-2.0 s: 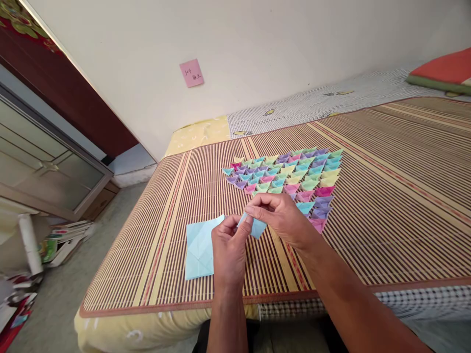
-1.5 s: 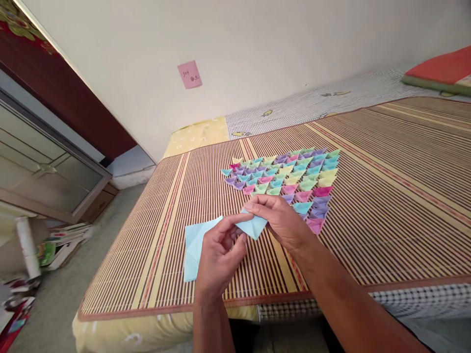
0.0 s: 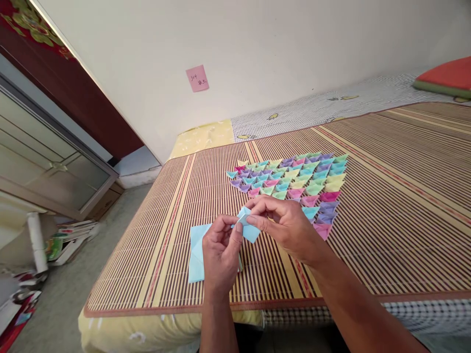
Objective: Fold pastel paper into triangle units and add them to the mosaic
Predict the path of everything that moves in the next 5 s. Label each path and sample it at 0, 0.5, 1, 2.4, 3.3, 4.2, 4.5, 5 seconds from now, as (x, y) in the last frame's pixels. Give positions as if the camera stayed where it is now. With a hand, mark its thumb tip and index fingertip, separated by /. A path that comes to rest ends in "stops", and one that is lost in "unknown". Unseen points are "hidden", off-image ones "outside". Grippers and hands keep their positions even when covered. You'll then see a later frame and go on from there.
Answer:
light blue folded paper unit: (249, 225) (250, 225) (249, 223) (245, 210) (251, 209) (244, 209) stops
left hand: (243, 221)/(244, 228) (242, 219)/(237, 221) (241, 217)/(243, 216) (244, 218)/(238, 223) (244, 215)/(235, 208) (237, 219)/(240, 212) stops
right hand: (246, 217)/(252, 226) (248, 214)/(251, 221) (248, 210)/(251, 219) (244, 218)/(250, 223) (253, 207)/(249, 212) (251, 211)/(247, 215) (251, 211)/(245, 214) (247, 212)/(245, 216)

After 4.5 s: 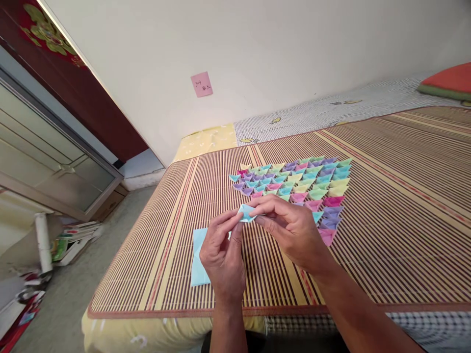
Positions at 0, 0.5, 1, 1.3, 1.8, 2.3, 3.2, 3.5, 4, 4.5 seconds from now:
light blue folded paper unit: (247, 213) (246, 214) (245, 215) (246, 217) (249, 223) (248, 225) (243, 219) (242, 218) (241, 219) (250, 223)
left hand: (240, 223)/(243, 214) (240, 223)/(242, 214) (238, 222)/(241, 211) (240, 221)/(243, 217) (247, 220)/(243, 218) (244, 221)/(240, 224) (238, 219)/(237, 225) (237, 220)/(235, 226) (237, 220)/(234, 224) (246, 221)/(244, 228)
right hand: (254, 214)/(249, 218) (251, 215)/(249, 220) (250, 215)/(249, 219) (250, 216)/(249, 220) (250, 216)/(243, 217) (254, 212)/(256, 224) (242, 224)/(252, 235) (244, 230)/(252, 239) (241, 231)/(253, 244) (247, 219)/(265, 233)

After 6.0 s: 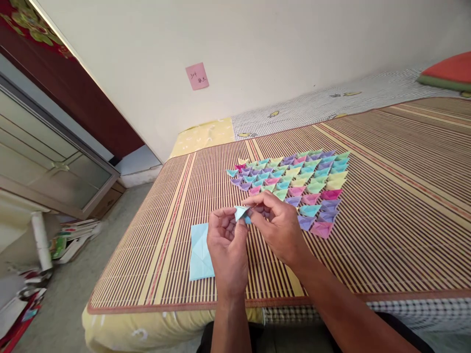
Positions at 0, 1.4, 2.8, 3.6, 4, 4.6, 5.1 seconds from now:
light blue folded paper unit: (242, 214) (240, 213) (249, 226) (246, 211) (246, 214) (237, 209) (238, 211)
left hand: (245, 215)/(235, 213) (242, 213)/(236, 217) (248, 219)/(246, 221) (245, 213)/(241, 215) (242, 216)/(244, 211) (236, 214)/(236, 214) (237, 214)/(234, 212)
right hand: (251, 210)/(241, 208) (244, 212)/(246, 216) (249, 218)/(258, 228) (245, 213)/(254, 221) (252, 210)/(250, 222) (244, 212)/(240, 215) (244, 212)/(243, 219)

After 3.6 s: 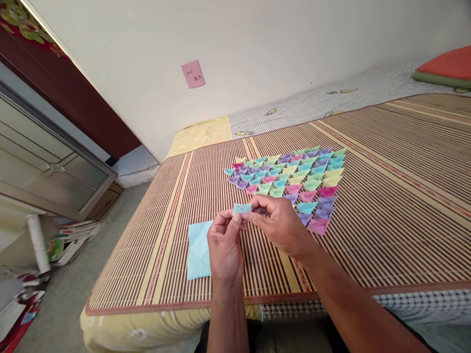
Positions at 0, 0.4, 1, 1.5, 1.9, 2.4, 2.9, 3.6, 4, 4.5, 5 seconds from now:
light blue folded paper unit: (242, 210) (242, 213) (233, 209) (234, 210) (235, 209) (235, 211) (236, 213) (236, 212) (240, 217) (241, 219) (245, 220)
right hand: (241, 212)/(250, 220) (248, 209)/(246, 221) (240, 211)/(236, 214) (240, 211)/(239, 218) (242, 211)/(244, 219) (241, 212)/(242, 217) (241, 212)/(245, 210) (242, 209)/(246, 220) (246, 211)/(244, 224) (247, 212)/(245, 218) (248, 212)/(247, 220)

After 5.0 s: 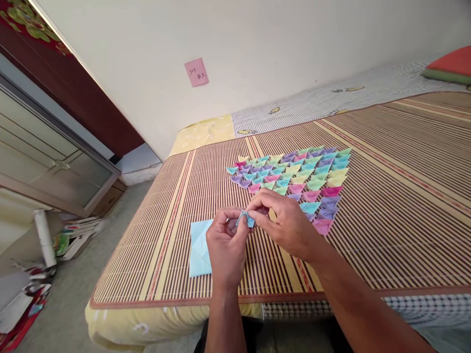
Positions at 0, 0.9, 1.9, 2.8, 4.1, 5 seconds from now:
left hand: (249, 212)/(246, 217) (243, 212)/(242, 213) (239, 209)/(240, 210) (236, 210)/(239, 207) (224, 213)/(241, 211) (233, 208)/(243, 208)
right hand: (250, 210)/(250, 218) (256, 207)/(250, 209) (249, 210)/(245, 218) (251, 209)/(247, 216) (242, 224)/(237, 225) (249, 214)/(243, 220)

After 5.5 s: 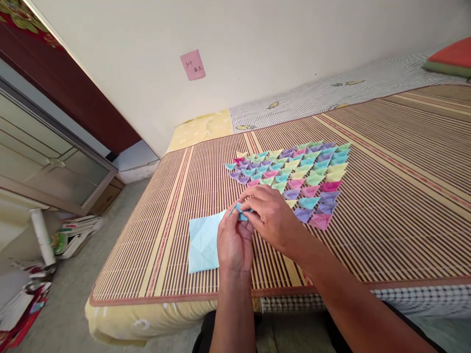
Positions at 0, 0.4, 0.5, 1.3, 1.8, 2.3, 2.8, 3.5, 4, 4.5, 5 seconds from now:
light blue folded paper unit: (241, 212) (241, 212) (241, 212) (239, 212) (240, 213) (242, 214) (241, 223) (242, 219) (260, 204) (256, 143) hidden
left hand: (240, 208)/(243, 203) (239, 203)/(244, 206) (240, 202)/(244, 207) (233, 202)/(241, 204) (238, 203)/(243, 208) (243, 202)/(246, 210) (226, 204)/(240, 208) (225, 206)/(245, 196) (218, 204)/(236, 197) (237, 202)/(246, 203) (225, 202)/(233, 204)
right hand: (246, 208)/(242, 214) (248, 206)/(244, 215) (248, 206)/(244, 216) (246, 217)/(239, 218) (248, 210)/(245, 218) (246, 209)/(244, 215) (243, 213)/(243, 222) (253, 207)/(250, 212) (265, 195)/(264, 203) (260, 137)/(262, 137) unknown

